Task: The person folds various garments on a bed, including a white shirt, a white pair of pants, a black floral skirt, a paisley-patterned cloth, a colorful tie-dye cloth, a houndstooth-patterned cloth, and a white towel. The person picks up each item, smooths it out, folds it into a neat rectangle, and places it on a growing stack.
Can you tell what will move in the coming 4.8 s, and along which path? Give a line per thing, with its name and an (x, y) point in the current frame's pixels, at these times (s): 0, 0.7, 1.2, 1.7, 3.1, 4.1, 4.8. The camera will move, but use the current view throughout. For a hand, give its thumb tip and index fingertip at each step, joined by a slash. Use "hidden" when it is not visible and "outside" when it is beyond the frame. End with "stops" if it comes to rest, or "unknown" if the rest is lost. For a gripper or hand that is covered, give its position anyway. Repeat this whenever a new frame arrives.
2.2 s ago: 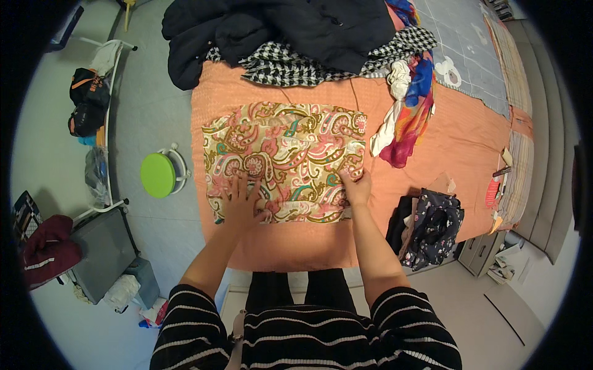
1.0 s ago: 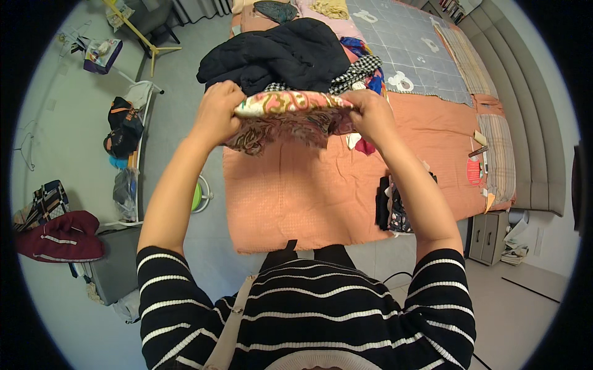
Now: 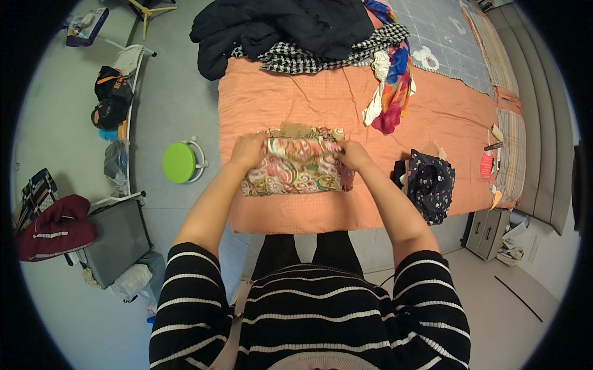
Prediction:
paisley-patterned cloth: (296, 165) (295, 156) (322, 177) (456, 197) (436, 181) (433, 188) (433, 188)
colorful tie-dye cloth: (396, 83) (396, 83) (396, 83) (396, 83) (396, 83) (406, 143) (327, 143)
left hand: (265, 155)/(266, 142) (266, 161)/(250, 151) (298, 177)/(304, 173) (433, 219)/(435, 210) (401, 196)/(411, 182) (368, 229)/(372, 229) (284, 88)/(307, 70)
right hand: (339, 158)/(337, 147) (323, 161)/(336, 148) (341, 182)/(338, 174) (471, 202)/(467, 188) (413, 196)/(422, 182) (408, 157)/(402, 146) (377, 238)/(372, 219)

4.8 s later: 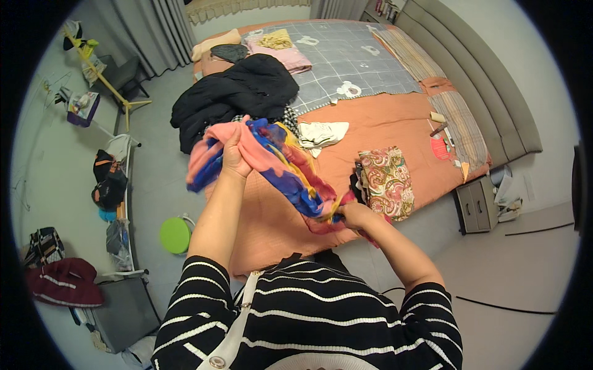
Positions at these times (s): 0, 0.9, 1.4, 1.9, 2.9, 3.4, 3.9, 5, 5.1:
colorful tie-dye cloth: (278, 166) (246, 173) (247, 160) (249, 185) (260, 217) (247, 231) (213, 258) (172, 317) (167, 319)
left hand: (234, 126)/(246, 117) (156, 146)/(170, 136) (140, 176)/(150, 159) (220, 238)/(225, 207) (247, 229)/(253, 240) (211, 241)/(225, 236) (187, 273)/(198, 273) (153, 347)/(155, 344) (148, 348)/(148, 342)
right hand: (343, 223)/(333, 212) (308, 129)/(296, 129) (347, 88)/(343, 98) (257, 163)/(252, 185) (251, 236)/(248, 230) (245, 249)/(242, 239) (197, 276)/(200, 267) (154, 350)/(164, 338) (151, 351)/(161, 339)

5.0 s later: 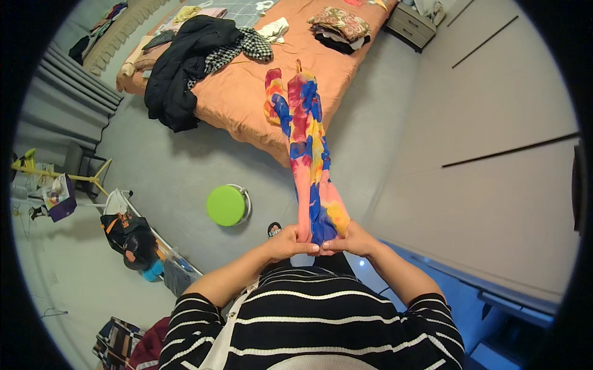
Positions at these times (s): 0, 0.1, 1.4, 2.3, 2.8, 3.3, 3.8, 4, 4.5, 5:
colorful tie-dye cloth: (308, 155) (306, 163) (441, 309) (419, 282) (404, 263) (391, 261) (384, 248) (385, 247) (381, 245) (379, 253)
left hand: (319, 246)/(317, 245) (316, 254)/(308, 250) (440, 328)/(442, 320) (426, 247)/(430, 243) (386, 218)/(393, 209) (405, 244)/(409, 231) (397, 209)/(410, 198) (410, 212)/(415, 207) (411, 216)/(417, 199) (406, 225)/(413, 217)
right hand: (325, 246)/(318, 217) (323, 251)/(317, 224) (447, 310)/(465, 283) (450, 275)/(452, 260) (457, 252)/(451, 243) (429, 234)/(429, 217) (361, 297)/(359, 286) (410, 252)/(401, 236) (372, 265)/(365, 242) (431, 240)/(446, 217)

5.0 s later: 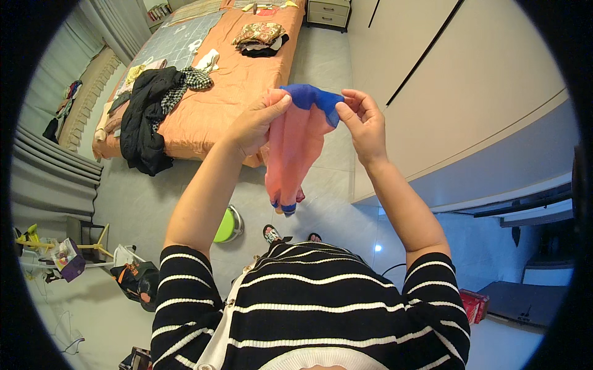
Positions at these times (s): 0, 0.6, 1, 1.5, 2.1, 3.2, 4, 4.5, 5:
colorful tie-dye cloth: (296, 139) (294, 126) (288, 126) (293, 132) (303, 116) (294, 135) (294, 131) (317, 146) (304, 149)
left hand: (290, 97)/(304, 98) (282, 94)/(289, 76) (275, 84)/(280, 70) (278, 74)/(277, 59) (295, 75)/(299, 58) (275, 75)/(276, 60) (278, 76)/(282, 64) (315, 95)/(327, 101) (241, 102)/(275, 99)
right hand: (336, 109)/(343, 91) (324, 153)/(325, 144) (314, 175)/(309, 170) (327, 175)/(318, 171) (315, 158)/(321, 142) (326, 176)/(323, 173) (325, 179)/(321, 168) (319, 106)/(312, 83) (294, 122)/(295, 111)

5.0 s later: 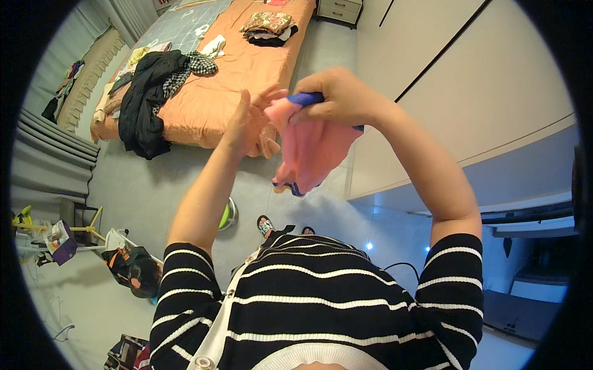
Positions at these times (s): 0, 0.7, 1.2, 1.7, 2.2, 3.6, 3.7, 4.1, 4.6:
colorful tie-dye cloth: (311, 143) (317, 138) (286, 160) (288, 154) (288, 144) (227, 170) (226, 168) (217, 120) (225, 80)
left hand: (247, 89)/(282, 89) (262, 146)/(296, 153) (295, 146)/(302, 133) (276, 98)/(301, 125) (245, 144)/(281, 155) (206, 138)/(229, 139) (206, 138)/(229, 140) (184, 107)/(205, 105) (200, 79)/(217, 85)
right hand: (303, 115)/(305, 103) (372, 44)/(380, 50) (300, 112)/(294, 96) (278, 133)/(295, 124) (248, 171)/(250, 162) (251, 135)/(239, 142) (241, 141)/(231, 148) (240, 93)/(233, 93) (236, 62)/(234, 62)

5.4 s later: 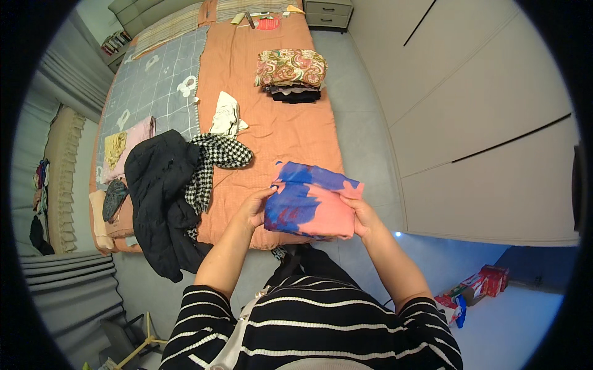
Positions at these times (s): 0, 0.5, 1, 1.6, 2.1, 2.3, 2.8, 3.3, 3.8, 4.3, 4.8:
colorful tie-dye cloth: (312, 201) (296, 129) (297, 70) (295, 67) (299, 70) stops
houndstooth cloth: (213, 159) (213, 159) (213, 159) (213, 159) (218, 150) (254, 165) (322, 219) (484, 289) (469, 274) (439, 305) (469, 308)
left hand: (275, 189)/(285, 188) (269, 136)/(267, 125) (275, 76)/(262, 73) (285, 121)/(276, 115) (245, 151)/(242, 150) (285, 175)/(285, 171) (310, 236)/(314, 222) (427, 280)/(428, 267) (442, 252)/(455, 244) (456, 239)/(463, 240) (483, 223)/(482, 207)
right hand: (342, 196)/(335, 184) (320, 117)/(314, 115) (316, 61)/(326, 55) (297, 90)/(300, 76) (299, 201)/(302, 195) (306, 177)/(295, 181) (404, 201)/(395, 180) (546, 243)/(546, 228) (503, 221)/(494, 208) (472, 262)/(446, 244) (540, 244)/(537, 228)

